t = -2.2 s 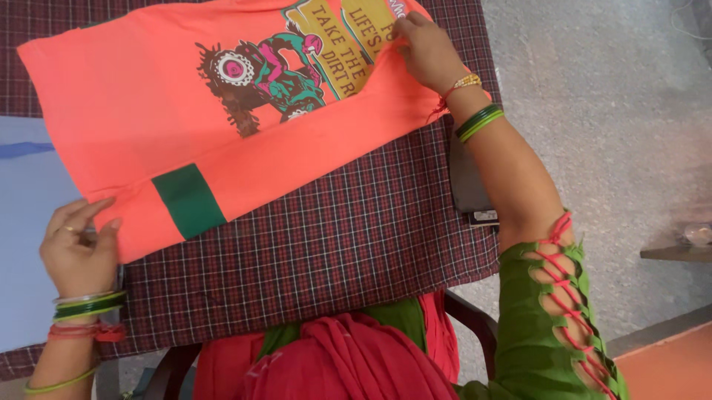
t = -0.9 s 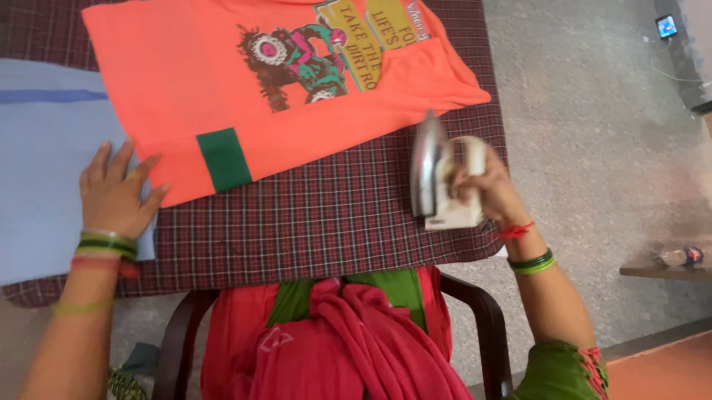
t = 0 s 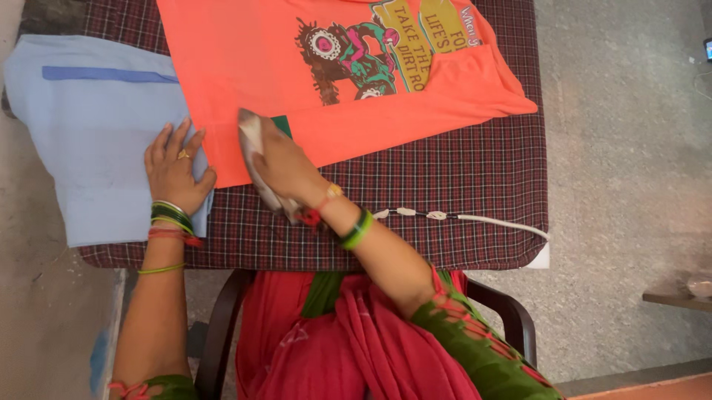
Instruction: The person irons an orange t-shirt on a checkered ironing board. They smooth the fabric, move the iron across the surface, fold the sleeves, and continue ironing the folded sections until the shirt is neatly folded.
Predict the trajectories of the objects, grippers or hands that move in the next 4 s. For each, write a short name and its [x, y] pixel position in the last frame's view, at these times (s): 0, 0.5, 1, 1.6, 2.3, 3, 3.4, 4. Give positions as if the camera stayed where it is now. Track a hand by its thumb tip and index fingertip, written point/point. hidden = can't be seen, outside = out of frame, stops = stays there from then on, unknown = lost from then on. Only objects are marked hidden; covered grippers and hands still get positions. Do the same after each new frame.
orange printed t-shirt: [334, 78] [334, 78] [334, 78] [334, 78] [334, 78] [334, 78] [334, 78] [313, 95]
electric iron with white handle: [270, 164] [304, 125] [348, 123] [398, 124] [422, 135] [434, 132] [428, 159] [437, 198]
left hand: [212, 170]/[203, 132] [214, 164]/[205, 133] [293, 161]/[297, 124] [303, 161]/[297, 121] [347, 148]/[351, 114] [334, 131]/[333, 98] [329, 130]/[328, 96] [331, 138]/[334, 102]
right hand: [257, 153]/[262, 122] [296, 94]/[315, 62] [345, 92]/[363, 77] [400, 88]/[420, 79] [426, 103]/[444, 96] [443, 113]/[453, 97] [433, 143]/[441, 123] [483, 91]/[495, 73]

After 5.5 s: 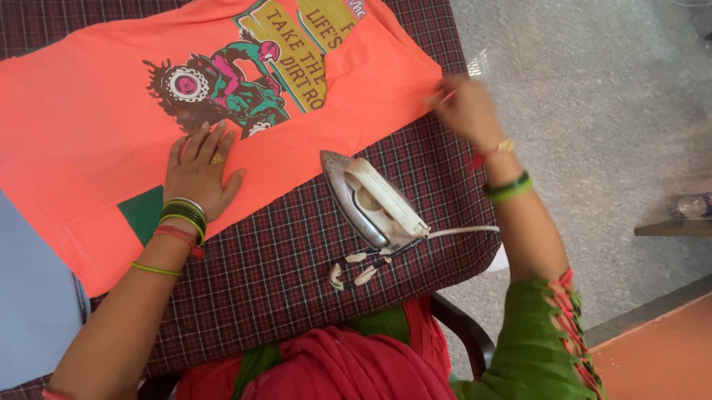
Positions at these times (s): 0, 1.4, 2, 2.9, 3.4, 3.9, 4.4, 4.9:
orange printed t-shirt: [209, 133] [208, 115] stops
electric iron with white handle: [373, 203] [423, 95] [439, 99] [475, 140] [455, 160] [431, 92] [429, 165] [394, 191]
left hand: [240, 171]/[227, 130] [332, 147]/[332, 107] [331, 145]/[333, 112] [308, 164]/[307, 128] [248, 180]/[219, 142] [231, 184]/[193, 147] stops
right hand: [430, 99]/[437, 93] [430, 57]/[439, 44] [447, 61]/[458, 58] [486, 105]/[496, 103] [452, 139]/[457, 111] [435, 69]/[444, 44] [428, 136]/[437, 94] [403, 155]/[395, 149]

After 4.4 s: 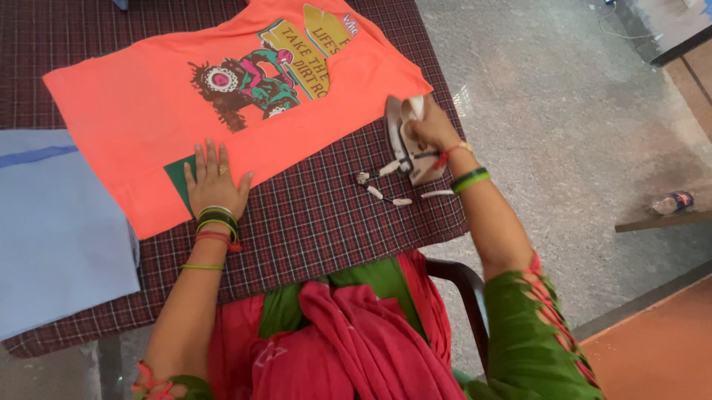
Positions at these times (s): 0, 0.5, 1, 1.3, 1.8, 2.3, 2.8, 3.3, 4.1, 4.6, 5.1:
orange printed t-shirt: [234, 111] [234, 111] [234, 111] [229, 127] [236, 124] [252, 117] [248, 103] [246, 105] [243, 116] [233, 90] [233, 90]
electric iron with white handle: [413, 139] [386, 165] [386, 157] [386, 157] [386, 157] [386, 157] [386, 157] [386, 157] [386, 157] [386, 157] [371, 156]
left hand: [249, 172]/[218, 144] [248, 174]/[218, 145] [231, 175]/[214, 150] [76, 109]/[60, 88] [53, 104]/[44, 111] [102, 188]/[96, 179] [101, 193]/[95, 184] [100, 186]/[89, 185] [55, 156]/[53, 163] [143, 195]/[127, 163] [125, 173]/[117, 166]
right hand: [413, 127]/[417, 94] [393, 147]/[387, 144] [396, 137]/[409, 136] [357, 15]/[356, 16] outside [413, 24]/[412, 16] [354, 48]/[349, 42] [397, 53]/[400, 52] [376, 12]/[381, 14] [408, 90]/[417, 83] [379, 146]/[373, 137]

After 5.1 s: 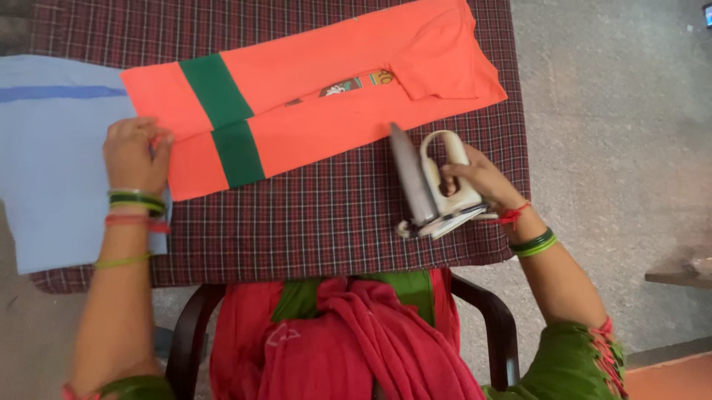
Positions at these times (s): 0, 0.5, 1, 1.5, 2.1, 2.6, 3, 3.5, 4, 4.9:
electric iron with white handle: [436, 183] [226, 129] [210, 97] [226, 82] [250, 69] [274, 68] [299, 72] [312, 59] [336, 56] [298, 42]
left hand: [170, 141]/[162, 131] [171, 133]/[160, 106] [175, 126]/[158, 95] [215, 103]/[190, 69] [212, 107]/[181, 73] [252, 86]/[227, 51] [255, 86]/[227, 51] [252, 87]/[245, 53] [260, 96]/[229, 47] [248, 103]/[205, 56]
right hand: [443, 169]/[437, 155] [220, 117]/[226, 78] [197, 70]/[204, 39] [218, 51]/[233, 29] [239, 44]/[257, 23] [259, 29]/[280, 27] [290, 40]/[309, 26] [304, 21]/[328, 14] [325, 10]/[345, 15] [293, 28]/[296, 0]

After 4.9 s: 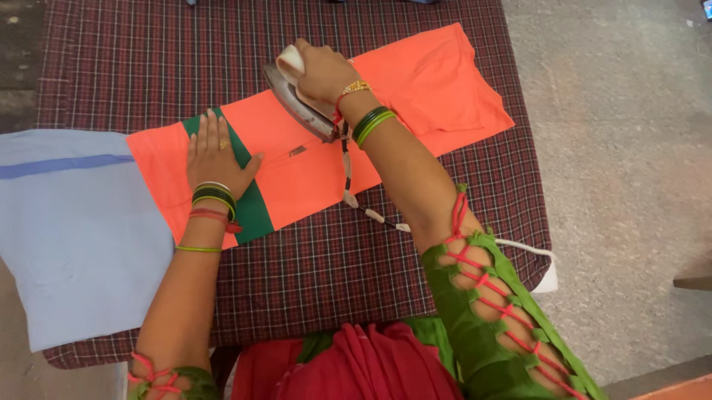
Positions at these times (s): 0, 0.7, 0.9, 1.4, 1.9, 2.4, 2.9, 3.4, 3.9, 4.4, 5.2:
electric iron with white handle: [305, 98] [343, 95] [341, 89] [342, 86] [413, 93] [408, 98] [398, 99] [474, 76] [479, 96] [476, 76] [472, 203]
left hand: [260, 155]/[215, 116] [262, 167]/[208, 127] [262, 168]/[209, 130] [260, 171]/[210, 134] [347, 138]/[317, 102] [348, 140]/[331, 109] [346, 144]/[318, 102] [348, 142]/[319, 101] [349, 141]/[320, 102] [349, 139]/[320, 98] [326, 188]/[304, 151]
right hand: [297, 81]/[298, 54] [333, 83]/[344, 68] [342, 75]/[345, 62] [333, 69]/[337, 55] [410, 75]/[426, 66] [408, 96]/[413, 82] [389, 91]/[403, 80] [481, 48]/[497, 44] [488, 71]/[501, 71] [485, 56]/[496, 45] [468, 188]/[479, 169]

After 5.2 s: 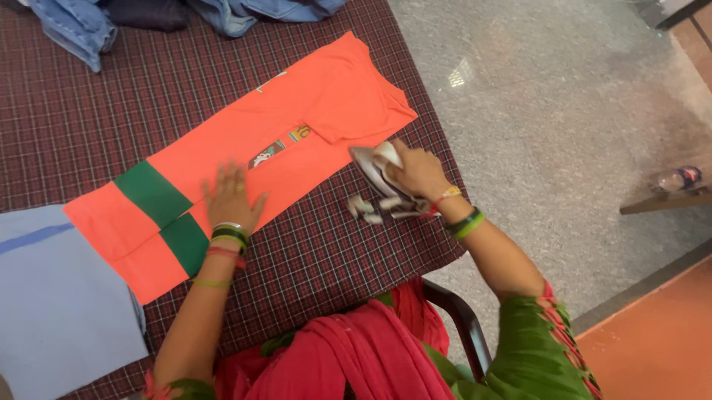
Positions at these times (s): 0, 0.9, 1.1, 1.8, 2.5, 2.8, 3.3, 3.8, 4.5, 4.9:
electric iron with white handle: [389, 178] [323, 129] [335, 147] [397, 148] [392, 217] stops
left hand: [266, 194]/[238, 164] [218, 194]/[188, 173] [190, 199]/[184, 193] [148, 267]/[113, 240] [141, 268]/[130, 256] [174, 254]/[174, 238] [172, 245]/[168, 227] stops
right hand: [385, 166]/[393, 147] [313, 101]/[328, 100] [325, 116]/[343, 116] [396, 122]/[412, 112] [378, 183]/[380, 184] [381, 123]/[379, 118] [388, 108]/[387, 105] [392, 108]/[386, 103] [398, 118]/[397, 116] [394, 117]/[392, 104]

